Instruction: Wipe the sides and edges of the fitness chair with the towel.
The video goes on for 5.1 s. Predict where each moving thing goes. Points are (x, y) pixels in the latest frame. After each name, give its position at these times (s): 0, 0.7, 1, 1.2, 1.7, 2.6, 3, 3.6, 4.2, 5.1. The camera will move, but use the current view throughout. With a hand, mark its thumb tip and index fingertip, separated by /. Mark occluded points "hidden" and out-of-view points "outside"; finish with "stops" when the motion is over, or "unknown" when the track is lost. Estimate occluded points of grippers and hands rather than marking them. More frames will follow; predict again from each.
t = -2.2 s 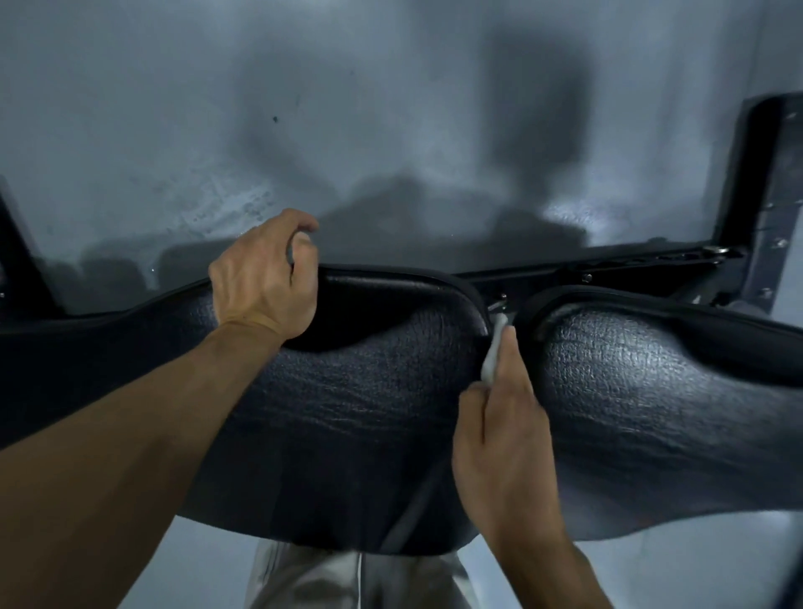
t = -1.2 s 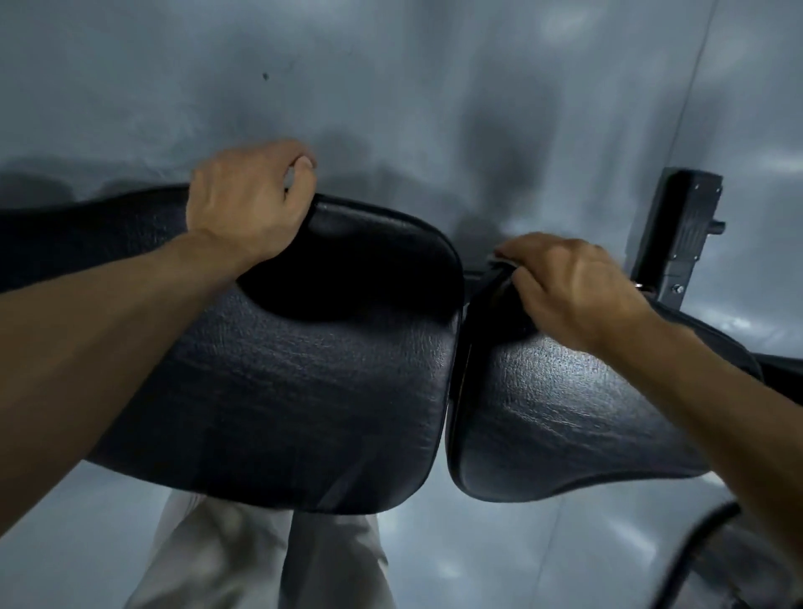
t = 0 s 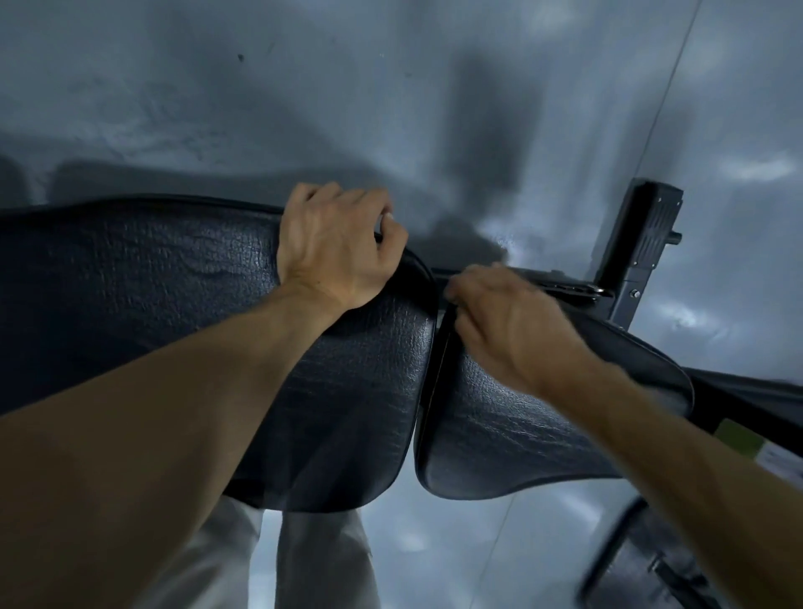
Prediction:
small grey towel: hidden (499, 277) (560, 295) (508, 276) (527, 278) (648, 354) (692, 383) (698, 401) (689, 428) (649, 488)
left hand: (386, 211)/(379, 219) (383, 211)/(375, 216) (386, 208)/(385, 205) (391, 206)/(386, 209) (406, 205)/(391, 202) (589, 280)/(567, 282) (582, 281)/(563, 285) (586, 281)/(572, 285) (596, 291)/(597, 253) (649, 400)/(676, 375)
right hand: (461, 312)/(459, 308) (519, 282)/(492, 269) (580, 303)/(556, 290) (529, 305)/(506, 286) (550, 303)/(515, 270) (663, 358)/(639, 334) (698, 409)/(698, 387) (700, 423)/(698, 396) (684, 435)/(703, 412) (633, 499)/(667, 481)

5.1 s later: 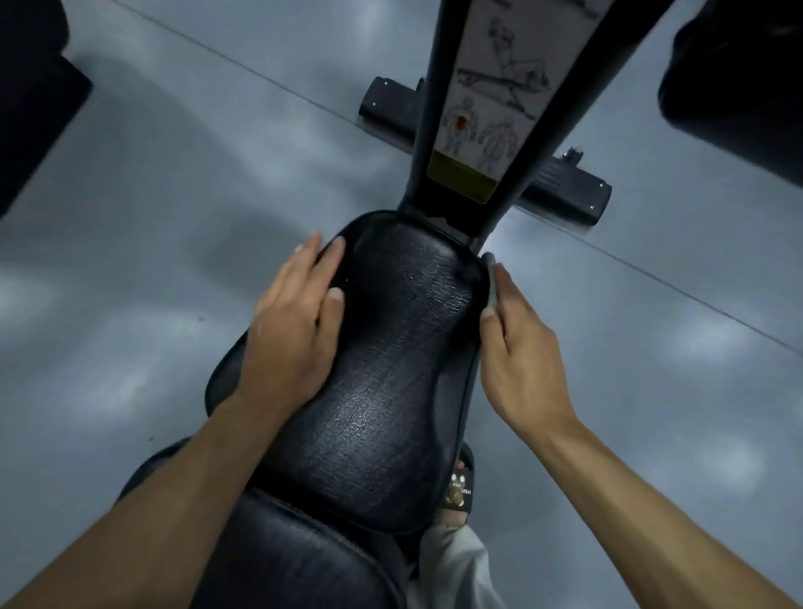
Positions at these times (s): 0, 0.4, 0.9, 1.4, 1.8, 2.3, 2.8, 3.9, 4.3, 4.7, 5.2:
small grey towel: (491, 283) (478, 388) (478, 410) (471, 403) (473, 385) (472, 436) (410, 557) (424, 550) (384, 553) (368, 553) (387, 561)
left hand: (332, 286)/(333, 240) (400, 305)/(396, 250) (400, 311)/(398, 249) (403, 308)/(400, 247) (400, 311)/(403, 251) (401, 311)/(402, 249) (402, 311)/(398, 249) (400, 317)/(401, 255) (401, 325)/(402, 258) (358, 509)/(389, 461) (352, 562)/(377, 503)
right hand: (494, 309)/(494, 255) (471, 401)/(490, 346) (463, 435)/(496, 372) (455, 438)/(498, 376) (456, 408)/(497, 361) (454, 467)/(487, 404) (413, 562)/(403, 497) (436, 574)/(443, 534) (387, 567)/(375, 538) (382, 577)/(374, 538) (401, 602)/(397, 557)

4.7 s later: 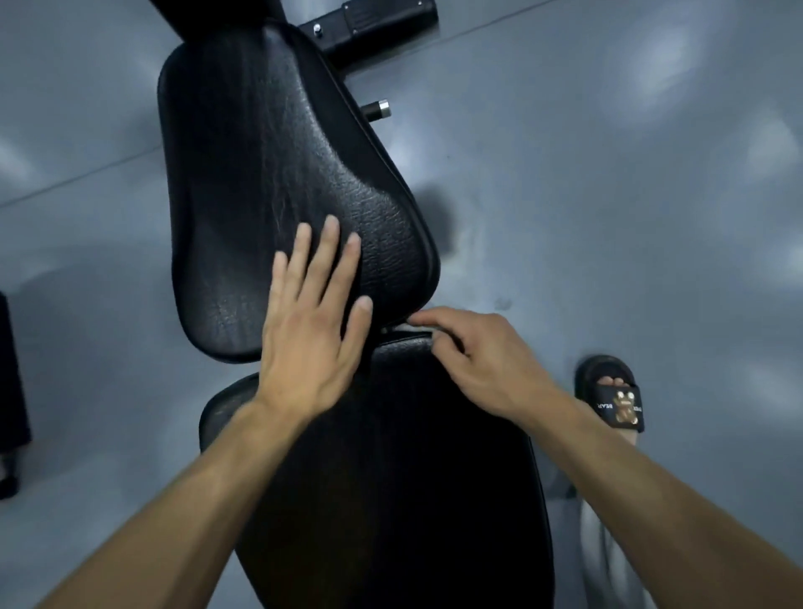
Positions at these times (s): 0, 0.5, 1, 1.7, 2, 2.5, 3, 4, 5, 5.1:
small grey towel: (412, 329) (435, 324) (499, 352) (410, 305) (361, 280) (257, 286) (331, 384) outside outside outside
left hand: (363, 294)/(349, 235) (410, 351)/(384, 287) (411, 349)/(381, 286) (369, 380)/(373, 329) (284, 371)/(283, 322) (267, 351)/(249, 299) (303, 418)/(275, 366) outside outside outside
right hand: (438, 335)/(408, 316) (474, 342)/(442, 316) (517, 391)/(499, 341) (531, 423)/(496, 389) (384, 292)/(354, 236) (287, 267)/(234, 252) (370, 396)/(319, 365) outside outside outside

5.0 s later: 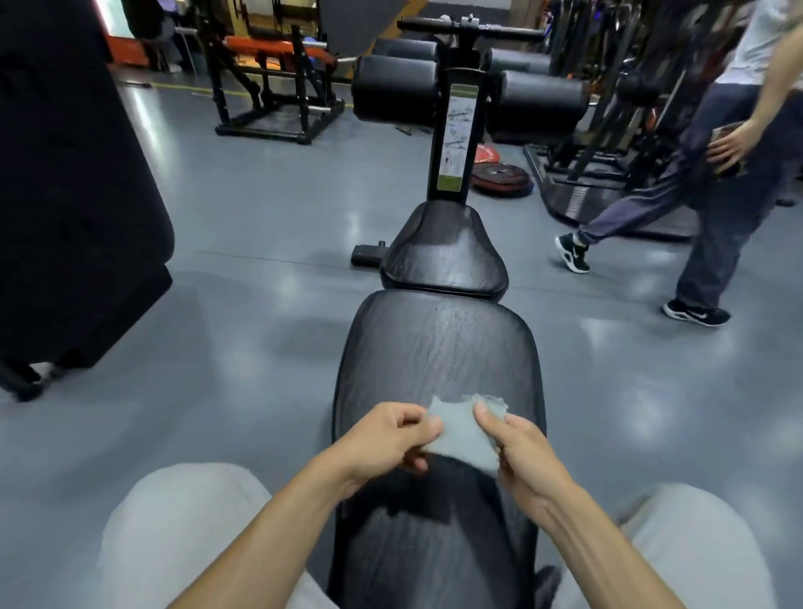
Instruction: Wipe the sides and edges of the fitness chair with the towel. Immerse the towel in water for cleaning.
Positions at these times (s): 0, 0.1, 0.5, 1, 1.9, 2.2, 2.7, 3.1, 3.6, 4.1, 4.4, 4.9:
small grey towel: (464, 433) (475, 429) (550, 343) (388, 306) (335, 404) (308, 387) (225, 360) outside hidden hidden hidden hidden
left hand: (442, 421)/(443, 442) (443, 423)/(443, 441) (400, 338)/(407, 347) (374, 289)/(382, 296) (272, 363)/(287, 368) (272, 381)/(290, 393) (206, 356)/(211, 368) outside unknown
right hand: (474, 406)/(455, 416) (490, 403)/(472, 409) (547, 339)/(545, 341) (366, 334)/(357, 321) (339, 388)/(341, 402) (303, 351)/(291, 366) (237, 344)/(244, 340) outside unknown

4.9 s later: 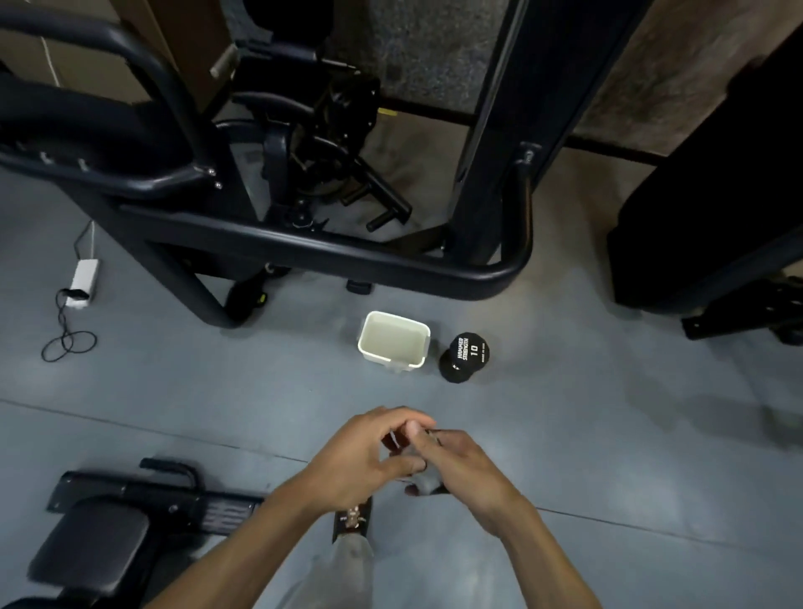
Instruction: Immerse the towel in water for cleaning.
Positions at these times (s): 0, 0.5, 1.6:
small grey towel: (424, 467) (444, 266) hidden
left hand: (424, 461)/(437, 425) (441, 263)/(443, 239) (372, 217)/(370, 225)
right hand: (406, 420)/(395, 455) (421, 263)/(421, 257) (391, 284)/(404, 300)

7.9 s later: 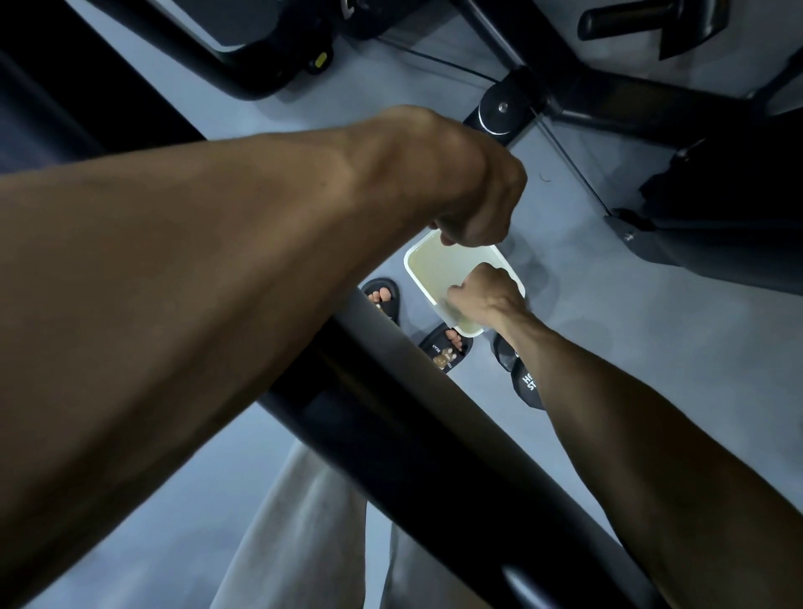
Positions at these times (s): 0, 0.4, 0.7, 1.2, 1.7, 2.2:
small grey towel: hidden hidden hidden (550, 330) hidden outside
right hand: (457, 291)/(472, 302) (455, 294)/(472, 307) (450, 300)/(473, 311) (533, 252)/(494, 269) unknown

